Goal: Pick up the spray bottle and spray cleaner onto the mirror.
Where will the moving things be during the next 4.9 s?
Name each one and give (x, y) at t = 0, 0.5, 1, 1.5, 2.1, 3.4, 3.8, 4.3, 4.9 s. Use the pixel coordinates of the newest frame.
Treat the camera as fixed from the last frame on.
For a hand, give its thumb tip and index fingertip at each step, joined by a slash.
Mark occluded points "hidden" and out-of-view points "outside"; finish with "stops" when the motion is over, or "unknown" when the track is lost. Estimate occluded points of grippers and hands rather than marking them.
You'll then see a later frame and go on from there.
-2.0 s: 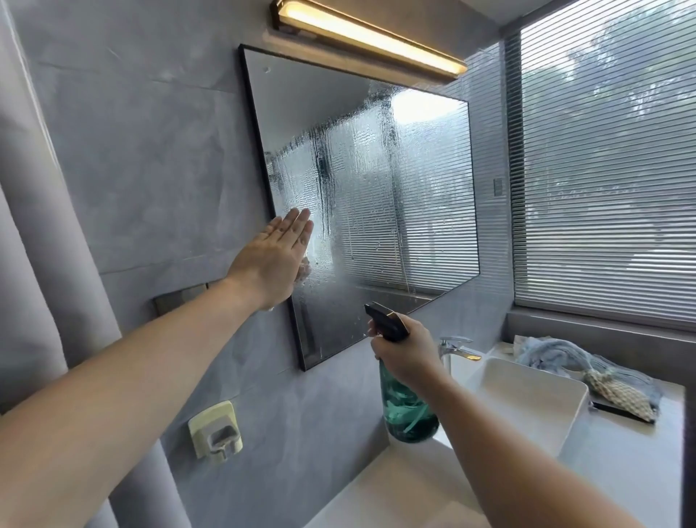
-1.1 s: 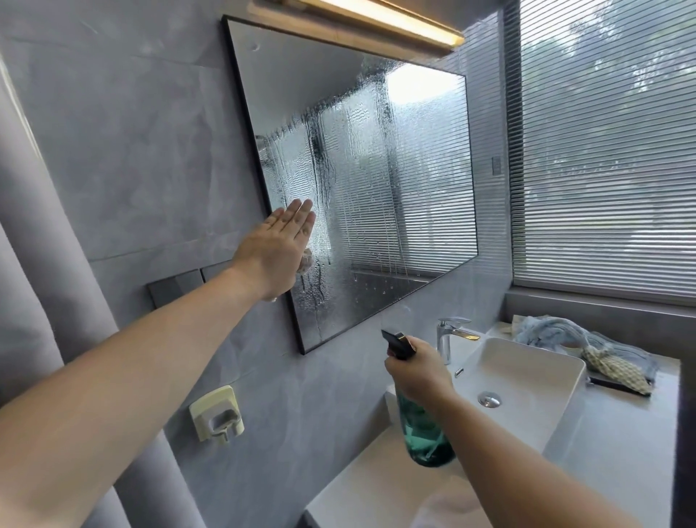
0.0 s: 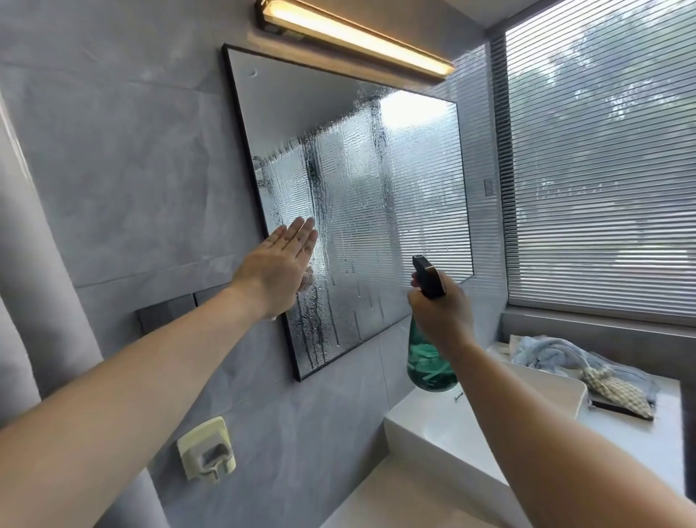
green spray bottle with black trigger: (431, 340) (433, 313) (443, 327) (452, 333) (457, 360) (467, 334) (462, 311) (458, 285) (448, 267)
small grey cloth: (306, 281) (306, 276) (311, 278) (318, 275) (326, 278) (330, 279) (329, 274) (323, 273) (314, 276)
left hand: (306, 266)/(311, 224) (306, 262)/(311, 221) (311, 264)/(317, 222) (316, 261)/(324, 221) (326, 264)/(332, 224) (332, 266)/(342, 230) (330, 259)/(340, 228) (321, 258)/(335, 221) (312, 260)/(325, 225)
right hand: (416, 293)/(414, 290) (423, 265)/(423, 262) (419, 276)/(431, 276) (434, 280)/(440, 283) (439, 305)/(441, 311) (453, 290)/(453, 294) (447, 264)/(449, 270) (442, 240)/(444, 246) (431, 224)/(434, 227)

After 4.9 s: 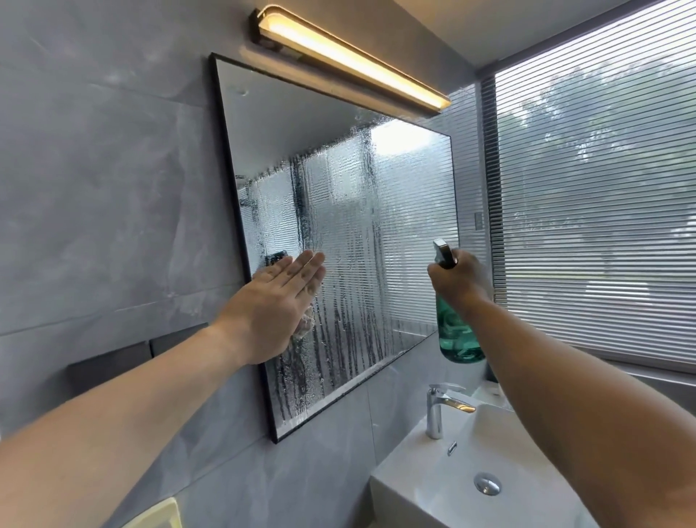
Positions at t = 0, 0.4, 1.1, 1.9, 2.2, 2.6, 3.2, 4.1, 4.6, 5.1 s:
green spray bottle with black trigger: (456, 315) (455, 317) (446, 299) (424, 281) (435, 261) (448, 231) (444, 137) (455, 125) (475, 146) (466, 170)
small grey cloth: (302, 324) (303, 319) (293, 310) (285, 305) (286, 300) (287, 297) (279, 246) (272, 220) (272, 226) (278, 250)
left hand: (301, 306)/(319, 263) (304, 303)/(318, 254) (297, 296)/(306, 247) (283, 291)/(298, 243) (284, 287)/(298, 238) (284, 283)/(296, 241) (272, 230)/(286, 185) (258, 204)/(279, 153) (257, 214)/(278, 161) (264, 239)/(283, 183)
right hand: (437, 265)/(439, 268) (436, 266)/(437, 274) (423, 246)/(423, 249) (403, 225)/(400, 208) (430, 201)/(428, 201) (433, 166)/(431, 168) (431, 80)/(426, 65) (448, 63)/(440, 70) (463, 78)/(460, 89) (450, 117)/(445, 110)

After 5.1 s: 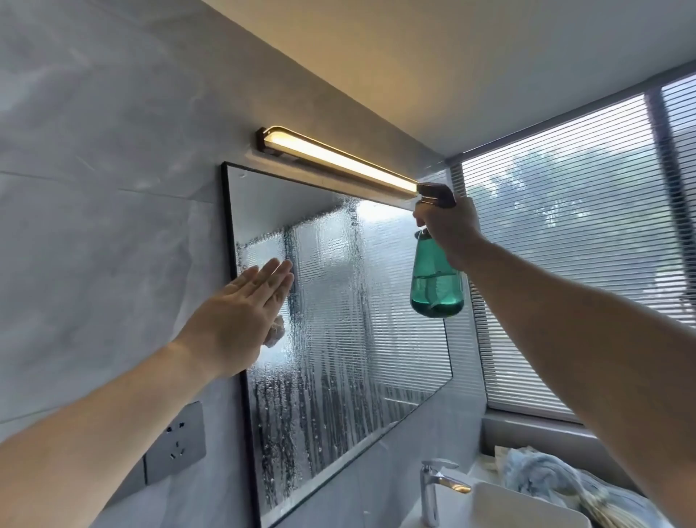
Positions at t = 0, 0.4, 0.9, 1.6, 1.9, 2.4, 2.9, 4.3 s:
green spray bottle with black trigger: (436, 261) (424, 252) (428, 291) (438, 342) (444, 358) (431, 391) (423, 448) outside
small grey cloth: (274, 331) (267, 338) (266, 342) (282, 351) (287, 351) (285, 351) (286, 376) (289, 398)
left hand: (262, 320)/(282, 272) (259, 326)/(276, 276) (261, 326)/(275, 281) (273, 330)/(296, 283) (274, 332)/(300, 281) (284, 335)/(296, 290) (283, 356)/(296, 310) (291, 383)/(304, 328)
right hand: (420, 220)/(416, 215) (413, 208)/(414, 199) (412, 241)/(409, 233) (412, 291)/(402, 280) (415, 310)/(411, 307) (399, 337)/(396, 334) (387, 390)/(386, 390) (449, 446)/(452, 456)

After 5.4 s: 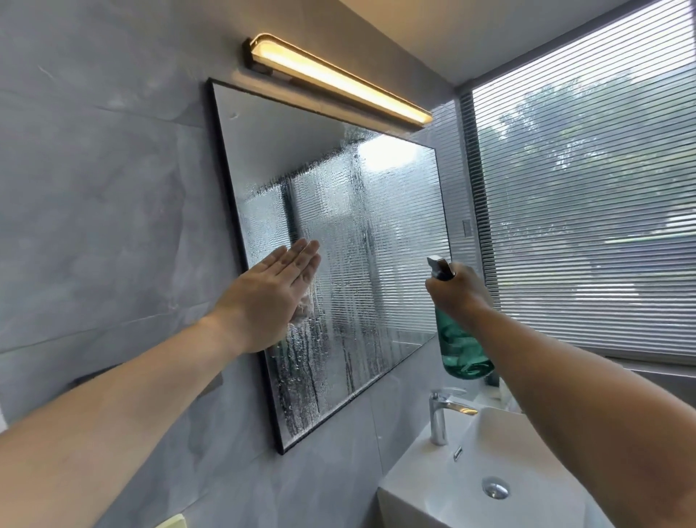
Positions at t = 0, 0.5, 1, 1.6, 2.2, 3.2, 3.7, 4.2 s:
green spray bottle with black trigger: (459, 330) (446, 296) (433, 293) (412, 269) (390, 243) (377, 265) (378, 325) (397, 440)
small grey cloth: (301, 309) (297, 304) (289, 307) (276, 306) (273, 308) (284, 304) (316, 327) (365, 412)
left hand: (300, 297)/(315, 253) (296, 290)/(310, 249) (290, 288)/(312, 253) (273, 287)/(294, 250) (271, 291)/(292, 255) (286, 289)/(299, 252) (317, 315)/(327, 274) (355, 398)/(366, 346)
right hand: (435, 275)/(437, 285) (430, 247)/(432, 252) (419, 241)/(421, 242) (404, 215)/(409, 219) (380, 194)/(384, 198) (365, 222)/(369, 223) (368, 279)/(368, 275) (387, 374)/(402, 375)

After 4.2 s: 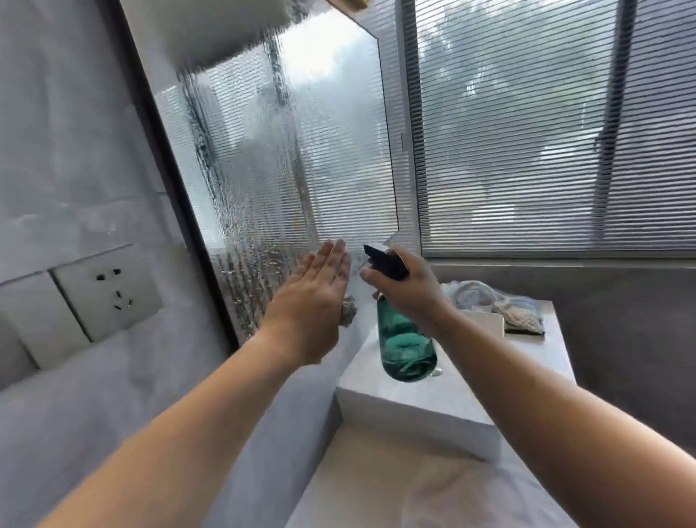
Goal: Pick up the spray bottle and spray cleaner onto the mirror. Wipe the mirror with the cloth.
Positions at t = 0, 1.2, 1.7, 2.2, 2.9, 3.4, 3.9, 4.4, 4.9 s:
green spray bottle with black trigger: (402, 327) outside (512, 520) (502, 496) (502, 496) (502, 496) hidden hidden hidden
small grey cloth: (347, 311) (445, 514) (423, 498) (373, 479) (354, 459) (319, 374) (271, 342) (336, 281) (355, 252)
left hand: (334, 300)/(343, 243) (437, 500)/(434, 443) (425, 476)/(408, 419) (378, 441)/(382, 455) (343, 417)/(321, 435) (268, 337)/(259, 312) (215, 256)/(145, 166) (225, 255)/(143, 145) (222, 253)/(141, 146)
right hand: (363, 272)/(377, 273) (490, 514)/(520, 488) (461, 487)/(471, 462) (384, 475)/(384, 477) (353, 422)/(333, 428) (320, 353)/(312, 361) (244, 344)/(260, 334) (327, 264)/(321, 284) (356, 241)/(344, 253)

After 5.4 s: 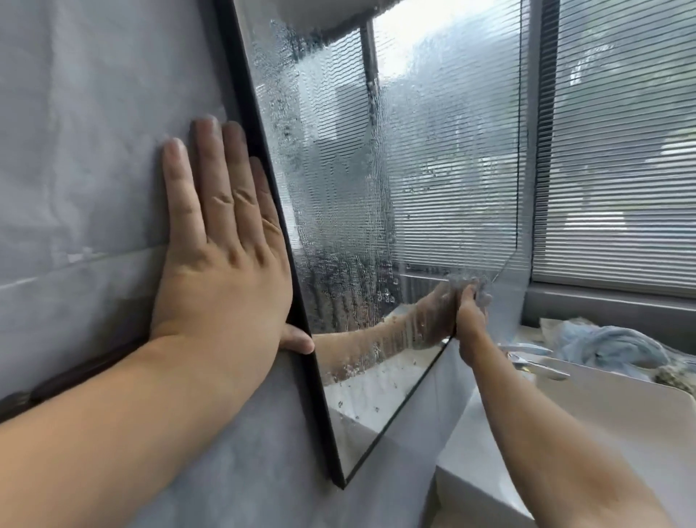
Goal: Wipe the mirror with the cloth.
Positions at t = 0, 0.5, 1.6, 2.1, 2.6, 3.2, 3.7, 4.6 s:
small grey cloth: (476, 296) (399, 377) (485, 279) (480, 275) (473, 271) (387, 261) (481, 261) (333, 239)
left hand: (331, 320)/(212, 136) (337, 318)/(206, 134) (338, 324)/(214, 158) unknown
right hand: (470, 285)/(461, 296) (368, 424)/(385, 376) (482, 263)/(466, 278) unknown

